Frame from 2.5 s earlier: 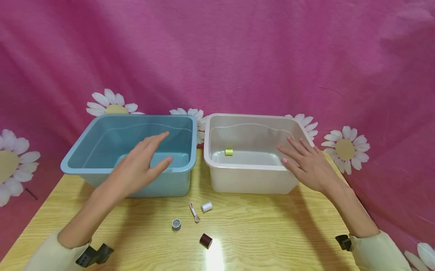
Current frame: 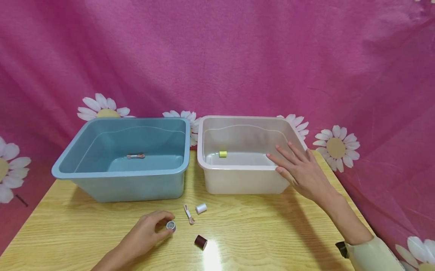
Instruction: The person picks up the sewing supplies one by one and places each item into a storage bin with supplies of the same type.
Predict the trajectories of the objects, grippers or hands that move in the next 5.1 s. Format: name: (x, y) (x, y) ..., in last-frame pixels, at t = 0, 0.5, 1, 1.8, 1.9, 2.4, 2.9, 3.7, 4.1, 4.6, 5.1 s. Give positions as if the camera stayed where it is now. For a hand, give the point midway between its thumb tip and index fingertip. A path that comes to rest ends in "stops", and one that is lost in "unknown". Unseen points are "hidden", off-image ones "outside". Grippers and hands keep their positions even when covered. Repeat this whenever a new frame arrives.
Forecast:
purple thread spool: (171, 226) (170, 226) (170, 227) (171, 227) (171, 227) (175, 224) (186, 219) (209, 181) (222, 165) (237, 149) (242, 143)
left hand: (180, 220) (180, 223) (179, 224) (178, 223) (179, 223) (182, 220) (192, 215) (213, 180) (226, 166) (241, 151) (245, 144)

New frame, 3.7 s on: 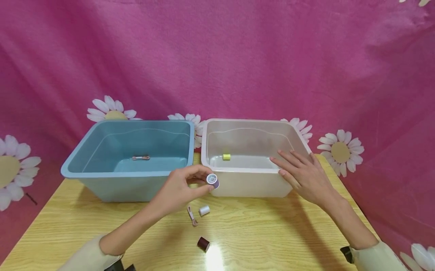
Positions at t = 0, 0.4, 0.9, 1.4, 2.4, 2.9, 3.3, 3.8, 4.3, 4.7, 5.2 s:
purple thread spool: (213, 181) (226, 166) (241, 151) (245, 145) (252, 139) (251, 140) stops
left hand: (217, 181) (230, 167) (244, 153) (249, 147) (254, 140) (252, 142) stops

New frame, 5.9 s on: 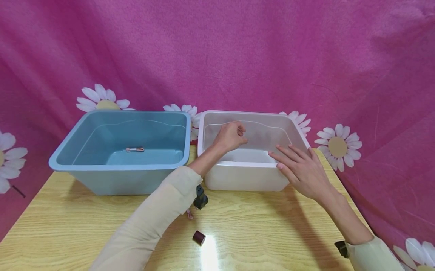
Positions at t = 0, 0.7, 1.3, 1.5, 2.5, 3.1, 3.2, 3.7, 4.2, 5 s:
white thread spool: hidden hidden (200, 203) (200, 203) (200, 203) (201, 203) (201, 203) (202, 204) (202, 205) (211, 201)
left hand: (247, 136) (253, 134) (253, 152) (243, 167) (208, 198) (208, 199) (208, 199) (210, 199) (210, 200) (218, 199)

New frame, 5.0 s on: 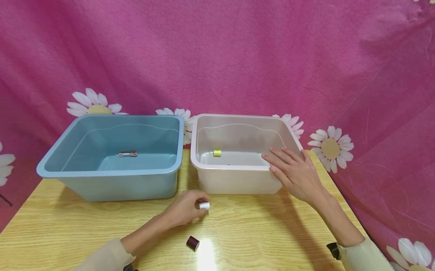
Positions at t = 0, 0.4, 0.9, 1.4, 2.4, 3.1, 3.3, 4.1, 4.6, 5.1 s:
white thread spool: (204, 205) (213, 205) (219, 195) (227, 178) (238, 152) (243, 144) (243, 143) (244, 139) (241, 140) (240, 143)
left hand: (212, 203) (221, 203) (226, 193) (234, 176) (245, 151) (249, 144) (249, 143) (249, 138) (247, 139) (244, 143)

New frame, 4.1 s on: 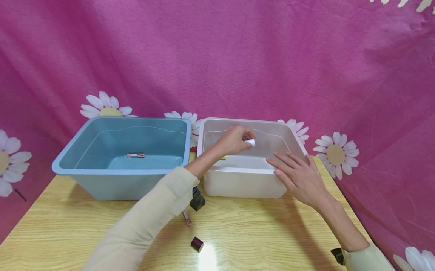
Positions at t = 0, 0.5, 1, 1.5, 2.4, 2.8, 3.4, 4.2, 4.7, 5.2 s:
white thread spool: (249, 142) (247, 143) (245, 146) (246, 148) (245, 149) (245, 150) (251, 157) stops
left hand: (255, 142) (252, 143) (249, 146) (249, 149) (248, 150) (247, 150) (249, 149) (253, 145) (256, 148) (253, 159)

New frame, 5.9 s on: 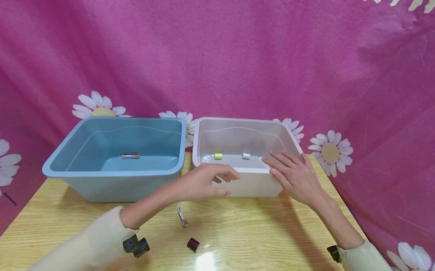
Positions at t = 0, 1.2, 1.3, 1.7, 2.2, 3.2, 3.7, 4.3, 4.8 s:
dark maroon thread spool: (193, 245) (193, 245) (193, 245) (193, 245) (194, 245) (194, 247) (197, 244) (205, 229) (211, 218)
left hand: (236, 184) (213, 217) (212, 220) (204, 231) (201, 242) (199, 244) (201, 241) (210, 228) (215, 216)

